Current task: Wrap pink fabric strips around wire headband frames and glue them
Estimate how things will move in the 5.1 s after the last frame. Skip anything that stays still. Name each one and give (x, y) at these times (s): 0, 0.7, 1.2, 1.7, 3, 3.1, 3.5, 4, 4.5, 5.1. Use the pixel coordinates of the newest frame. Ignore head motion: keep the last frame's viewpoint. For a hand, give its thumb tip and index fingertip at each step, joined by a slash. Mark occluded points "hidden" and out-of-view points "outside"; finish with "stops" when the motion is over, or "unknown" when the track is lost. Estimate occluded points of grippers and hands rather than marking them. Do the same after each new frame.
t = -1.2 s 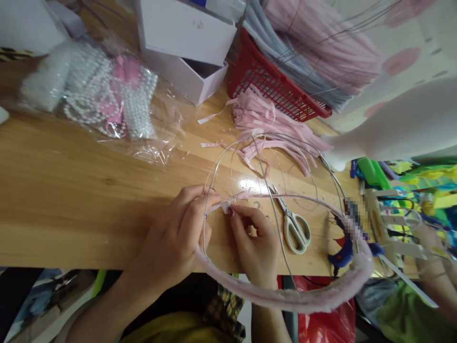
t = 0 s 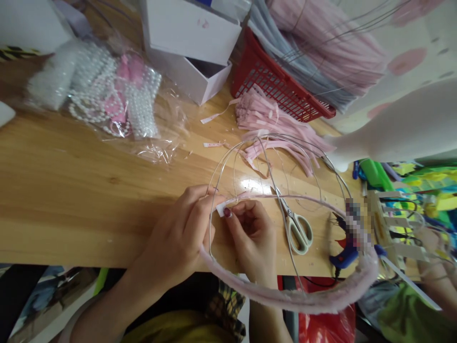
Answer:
pink-wrapped wire headband frame: (287, 231) (289, 232) (291, 231) (291, 232) (291, 234) (291, 233) (289, 233) (285, 230) (264, 207) (229, 177)
small white tab: (221, 210) hidden hidden hidden hidden hidden (223, 223) (222, 218) (272, 225) (278, 214)
left hand: (198, 213)/(220, 197) (196, 215)/(223, 198) (198, 213)/(223, 197) (200, 213)/(225, 197) (201, 213)/(226, 198) (201, 213)/(226, 198) (203, 213)/(225, 197) (200, 212)/(224, 197) (197, 210)/(219, 195) (193, 200)/(201, 187)
right hand: (229, 210)/(233, 216) (248, 209)/(243, 202) (239, 210)/(226, 205) (236, 220)/(220, 213) (251, 212)/(244, 206) (242, 215)/(235, 210) (233, 230)/(237, 235) (234, 221)/(241, 221) (285, 235)/(279, 224) (307, 230)/(304, 227)

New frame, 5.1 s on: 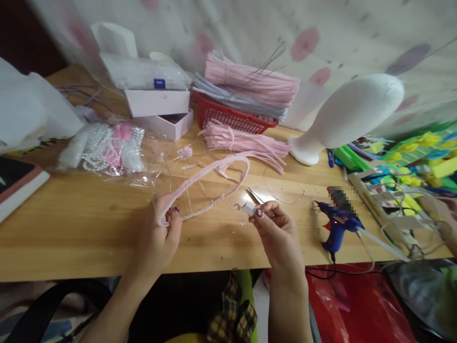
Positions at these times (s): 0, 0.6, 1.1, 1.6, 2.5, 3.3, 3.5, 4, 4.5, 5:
pink-wrapped wire headband frame: (200, 187) (190, 192) (197, 186) (206, 193) (216, 198) (176, 176) (165, 169) (182, 181) (147, 173) (59, 163)
small white tab: (248, 209) (272, 195) (272, 195) (272, 195) (272, 195) (272, 195) (272, 195) (272, 195) hidden hidden
left hand: (173, 210)/(179, 199) (173, 209)/(177, 201) (174, 209)/(179, 199) (175, 211)/(183, 198) (176, 213)/(186, 199) (178, 205)/(168, 202) (174, 202)/(162, 199) (182, 209)/(171, 205) (158, 205)/(143, 201) (127, 203)/(104, 201)
right hand: (257, 211)/(264, 212) (298, 183)/(301, 173) (295, 180)/(285, 191) (211, 229)/(209, 207) (195, 243)/(197, 209) (234, 212)/(239, 200) (224, 202)/(228, 192) (226, 192)/(223, 208) (265, 186)/(256, 197) (262, 185)/(259, 183)

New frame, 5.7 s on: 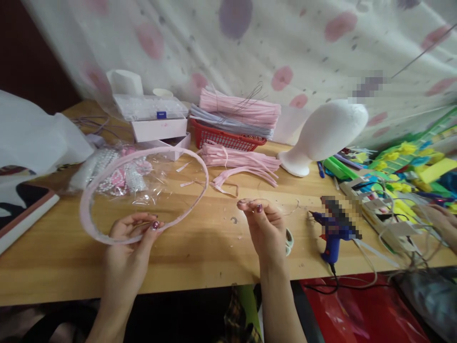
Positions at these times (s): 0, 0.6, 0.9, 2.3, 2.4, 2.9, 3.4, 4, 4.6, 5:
pink-wrapped wire headband frame: (145, 195) (161, 190) (162, 191) (174, 188) (180, 188) (209, 194) (210, 201) (214, 199) (213, 206) (208, 207)
left hand: (160, 222)/(145, 218) (168, 219)/(153, 212) (169, 219)/(154, 212) (181, 226)/(171, 218) (184, 229)/(176, 219) (185, 223)/(181, 218) (226, 230)/(233, 218) (226, 231)/(235, 230) (235, 242)/(233, 244) (223, 240)/(228, 249)
right hand: (257, 204)/(251, 208) (259, 202)/(250, 212) (265, 199)/(264, 235) (271, 197)/(267, 221) (273, 196)/(266, 227) (239, 191)/(238, 213) (240, 197)/(236, 219) (242, 203)/(236, 221) (243, 215)/(238, 231) (239, 221)/(232, 234)

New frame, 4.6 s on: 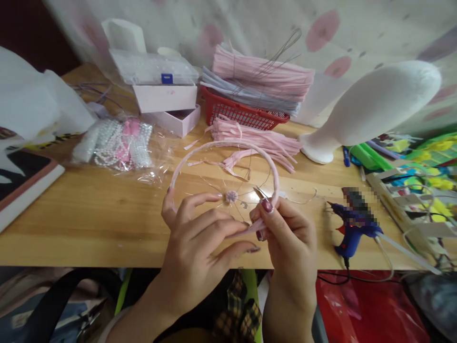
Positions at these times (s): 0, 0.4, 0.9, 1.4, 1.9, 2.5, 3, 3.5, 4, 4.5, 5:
pink-wrapped wire headband frame: (225, 190) (219, 190) (215, 187) (219, 191) (220, 190) (221, 186) (220, 191) (216, 183) (215, 174) (193, 179) (186, 183)
white-handled scissors: (261, 195) (261, 195) (261, 195) (261, 195) (261, 195) (261, 195) (261, 195) (261, 195) (281, 214) (307, 230) (264, 264)
left hand: (248, 231)/(246, 234) (234, 228)/(239, 239) (238, 232)/(236, 237) (228, 231)/(227, 232) (231, 238)/(231, 247) (228, 235)/(222, 226) (228, 239)/(232, 247) (221, 223)/(238, 223) (233, 205)/(240, 205) (213, 202)/(222, 198) (216, 215)/(223, 212)
right hand: (261, 203)/(253, 220) (254, 208)/(246, 222) (251, 211)/(245, 233) (258, 215)/(251, 237) (256, 216)/(250, 238) (255, 216)/(249, 237) (256, 218)/(249, 237) (261, 211)/(253, 208) (286, 224)/(284, 215) (300, 243)/(293, 241) (269, 296)/(262, 280)

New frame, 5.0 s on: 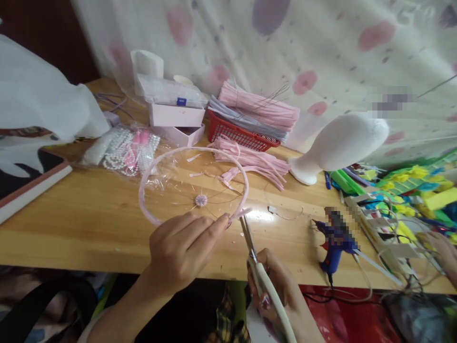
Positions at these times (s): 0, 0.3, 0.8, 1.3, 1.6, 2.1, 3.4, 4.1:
pink-wrapped wire headband frame: (194, 191) (197, 190) (198, 189) (199, 188) (198, 188) (199, 189) (207, 190) (216, 196)
left hand: (218, 221)/(225, 218) (222, 222)/(230, 219) (222, 219)/(228, 215) (223, 217)/(229, 215) (223, 219)/(229, 217) (224, 219)/(231, 218) (230, 221)/(236, 219) (234, 222)/(242, 222)
right hand: (262, 297)/(255, 288) (269, 298)/(255, 284) (243, 293)/(249, 274) (248, 297)/(255, 291) (249, 298)/(258, 297) (256, 299)/(262, 297) (236, 278)/(255, 283) (242, 268)/(254, 266)

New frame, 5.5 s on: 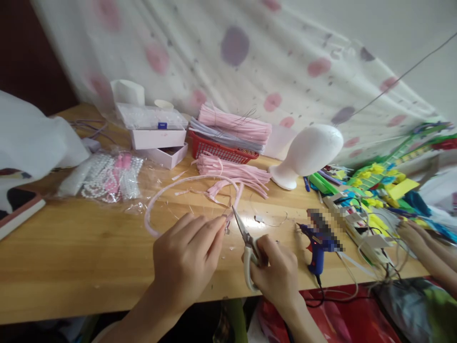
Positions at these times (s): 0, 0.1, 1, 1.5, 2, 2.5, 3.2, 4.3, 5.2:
pink-wrapped wire headband frame: (193, 208) (192, 209) (216, 257) (219, 265) (219, 280) (210, 233) (220, 244) (220, 238) (210, 247)
white-handled scissors: (248, 247) (257, 241) (262, 249) (264, 254) stops
left hand: (219, 223)/(226, 223) (216, 222)/(224, 222) (202, 200)/(195, 220) (221, 203)/(206, 213) (218, 205)/(208, 218) (179, 187)/(172, 190) (186, 196)/(182, 203) (189, 198)/(190, 187) (202, 210)/(200, 202)
right hand: (253, 249)/(260, 263) (258, 240)/(267, 254) (241, 210)/(235, 225) (241, 197)/(235, 210) (237, 200)/(236, 214) (246, 198)/(240, 207) (249, 203)/(250, 210) (256, 207)/(251, 214) (222, 203)/(216, 197)

